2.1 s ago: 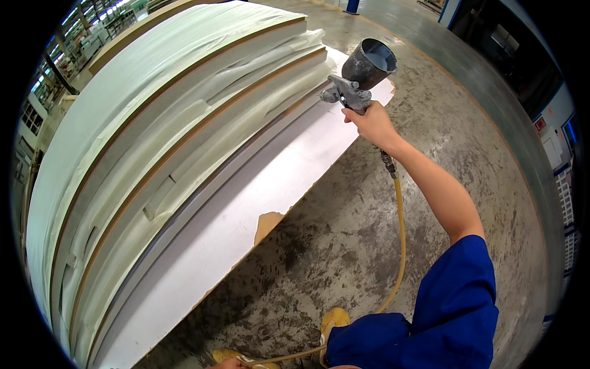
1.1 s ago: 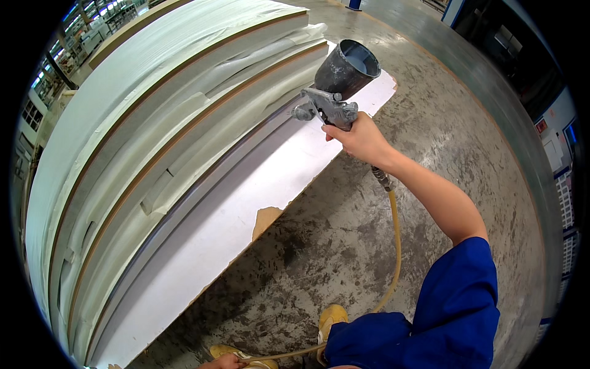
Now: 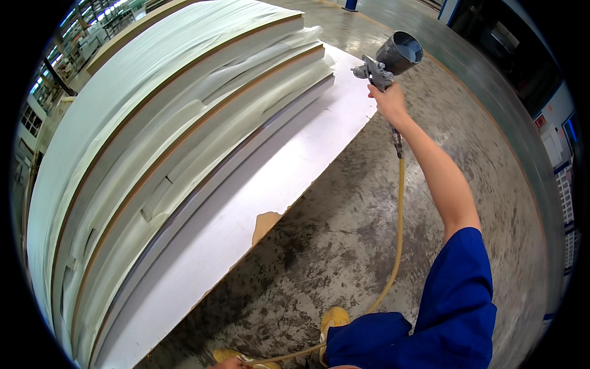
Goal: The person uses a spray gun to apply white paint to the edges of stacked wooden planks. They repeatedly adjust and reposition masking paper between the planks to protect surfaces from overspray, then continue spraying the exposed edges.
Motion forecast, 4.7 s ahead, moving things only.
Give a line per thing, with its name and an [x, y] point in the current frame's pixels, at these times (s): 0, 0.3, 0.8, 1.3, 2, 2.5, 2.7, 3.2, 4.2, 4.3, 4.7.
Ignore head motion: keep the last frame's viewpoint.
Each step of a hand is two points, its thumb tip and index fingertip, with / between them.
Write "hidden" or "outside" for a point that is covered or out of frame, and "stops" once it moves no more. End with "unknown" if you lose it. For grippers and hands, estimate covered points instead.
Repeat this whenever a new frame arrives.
grey spray gun with paint cup: [382, 68] [367, 84] [334, 108] [314, 123] [262, 153] [230, 171] [206, 191] [204, 214] [285, 59] [286, 56] [308, 47]
yellow air hose: [388, 288] [395, 287] [394, 285] [393, 285] [383, 282] [375, 279] [369, 275] [359, 264] [373, 273] [372, 272] [380, 271]
left hand: [244, 366]/[249, 365] [244, 367]/[248, 366] [253, 368]/[248, 367] [254, 367]/[246, 368] [256, 368]/[248, 368] outside outside outside [246, 358]/[236, 356] [242, 359]/[235, 358] [240, 355]/[235, 353]
right hand: [368, 86]/[372, 94] [354, 109]/[359, 119] [325, 141]/[332, 150] [308, 161]/[316, 170] [264, 192]/[273, 196] [237, 209]/[244, 206] [220, 223]/[226, 218] [217, 248]/[224, 239] [281, 92]/[294, 97] [281, 90]/[293, 95] [302, 77]/[314, 85]

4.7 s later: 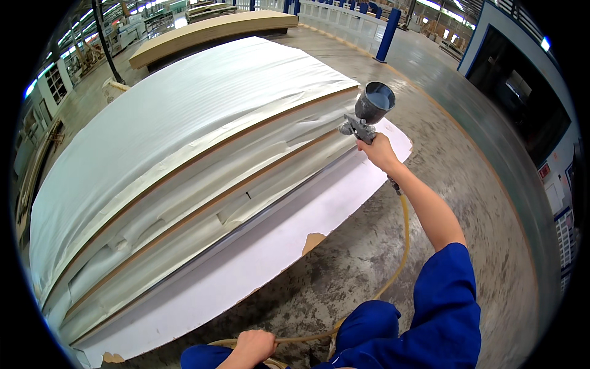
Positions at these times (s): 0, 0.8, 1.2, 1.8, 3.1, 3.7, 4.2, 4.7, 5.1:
grey spray gun with paint cup: [365, 121] [385, 111] [392, 108] [390, 108] [360, 125] [338, 134] [316, 144] [292, 157] [272, 165]
yellow air hose: [391, 281] [394, 278] [395, 273] [397, 273] [398, 280] [394, 280] [386, 281] [377, 284] [371, 287]
left hand: [274, 345]/[266, 345] [273, 344]/[263, 346] [274, 344]/[265, 347] [274, 345]/[266, 348] [279, 352]/[268, 351] [274, 353]/[269, 352] [272, 353]/[271, 354] [274, 354]/[273, 354] [276, 358]/[275, 355]
right hand: [358, 142]/[363, 148] [376, 129]/[379, 135] [383, 124]/[388, 130] [381, 126]/[385, 132] [354, 149]/[361, 158] [335, 162]/[342, 169] [314, 174]/[322, 180] [293, 188]/[303, 194] [273, 197]/[283, 201]

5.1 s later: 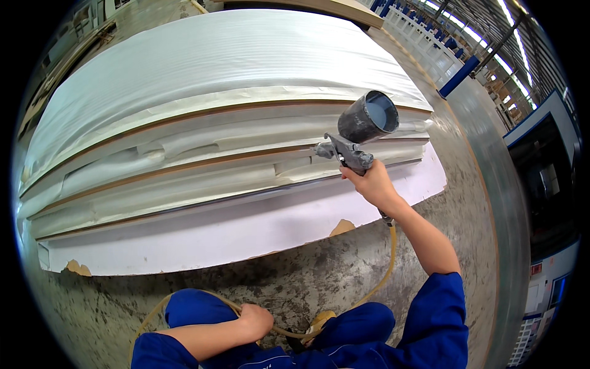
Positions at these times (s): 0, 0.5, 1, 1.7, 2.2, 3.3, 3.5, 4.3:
grey spray gun with paint cup: [354, 143] [330, 145] [379, 143] [415, 144] [434, 146] [459, 148] [454, 147] [422, 173]
yellow air hose: [376, 289] [364, 290] [382, 291] [391, 293] stops
left hand: [261, 326]/[259, 322] [261, 324]/[258, 323] [260, 323]/[257, 323] [258, 321]/[254, 319] [258, 319]/[254, 318] [260, 320]/[252, 316] [259, 320]/[252, 316] [244, 317]/[232, 308]
right hand: [343, 171]/[348, 179] [322, 176]/[327, 183] [366, 168]/[370, 175] [402, 161]/[403, 169] [421, 159]/[421, 167] [447, 154]/[446, 161] [441, 156]/[440, 162] [407, 190]/[410, 200]

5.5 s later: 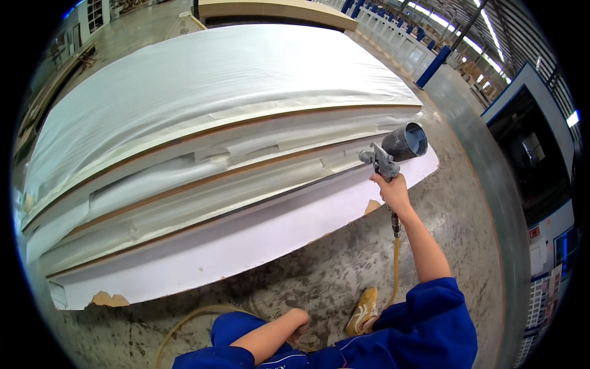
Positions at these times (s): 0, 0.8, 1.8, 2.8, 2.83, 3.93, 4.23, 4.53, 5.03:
grey spray gun with paint cup: [388, 156] [378, 150] [330, 153] [260, 159] [258, 160] [302, 169] [316, 172] [321, 175] [349, 167]
yellow air hose: [394, 295] [381, 303] [374, 298] [326, 302] [325, 302] [341, 305] [352, 300] [358, 302] [372, 302]
white foam masking sheet: [152, 181] [152, 181] [152, 181] [152, 181] [152, 181] [120, 193] [131, 186] [131, 189] [127, 190]
left hand: [295, 340]/[291, 333] [313, 325]/[307, 318] [310, 318]/[309, 316] [312, 318]/[308, 313] [312, 318]/[308, 313] [159, 174]/[160, 166] [177, 168]/[185, 162] [181, 168]/[193, 161] [177, 175]/[195, 167]
right hand: [372, 176]/[379, 185] [363, 168]/[366, 179] [319, 180]/[324, 189] [254, 191]/[264, 199] [251, 191]/[261, 199] [290, 202]/[299, 210] [306, 203]/[316, 213] [312, 204]/[320, 213] [339, 195]/[347, 204]

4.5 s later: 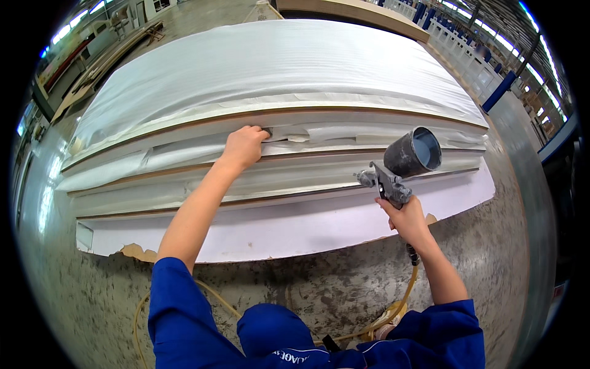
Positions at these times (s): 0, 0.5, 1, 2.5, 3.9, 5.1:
grey spray gun with paint cup: [395, 173] [422, 172] [421, 176] [441, 154] [406, 152] [440, 157]
yellow air hose: [400, 309] [412, 313] [413, 315] [418, 313] [405, 307] [409, 309]
left hand: [254, 141]/[267, 137] [249, 146]/[268, 143] [271, 140]/[273, 141] [262, 134]/[278, 136] stops
right hand: [381, 200]/[387, 211] [408, 198]/[413, 208] [405, 200]/[411, 210] [426, 177]/[428, 185] [391, 181]/[394, 190] [424, 179]/[425, 187]

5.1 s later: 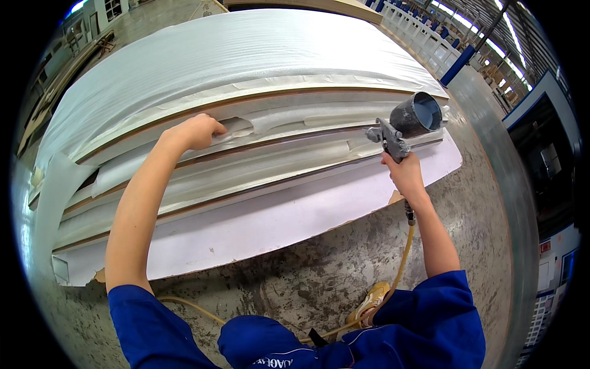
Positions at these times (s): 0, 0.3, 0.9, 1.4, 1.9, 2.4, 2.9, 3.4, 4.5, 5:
grey spray gun with paint cup: [399, 131] [387, 133] [312, 135] [292, 136] [359, 138] [384, 182] [393, 209] [333, 213] [307, 177] [268, 159]
yellow air hose: [390, 293] [389, 293] [359, 291] [342, 298] [369, 292] [384, 316] [348, 344] [319, 350] outside outside
white foam masking sheet: [136, 162] [129, 166] [131, 166] [128, 169] [129, 167] [116, 178] [126, 175] [117, 175] [122, 175] [124, 174]
left hand: [202, 135]/[223, 132] [202, 134]/[222, 131] [205, 134]/[225, 132] [205, 134]/[225, 132] [204, 136]/[226, 130] [115, 182]/[122, 170] [116, 183]/[120, 173] [107, 189]/[116, 177] [100, 198]/[113, 182] [98, 198]/[114, 183]
right hand: [384, 156]/[386, 165] [373, 159]/[376, 169] [302, 171]/[308, 176] [283, 171]/[291, 181] [344, 165]/[350, 174] [364, 203]/[369, 214] [368, 227]/[370, 234] [314, 236]/[316, 241] [271, 205]/[274, 217] [241, 187]/[246, 203]

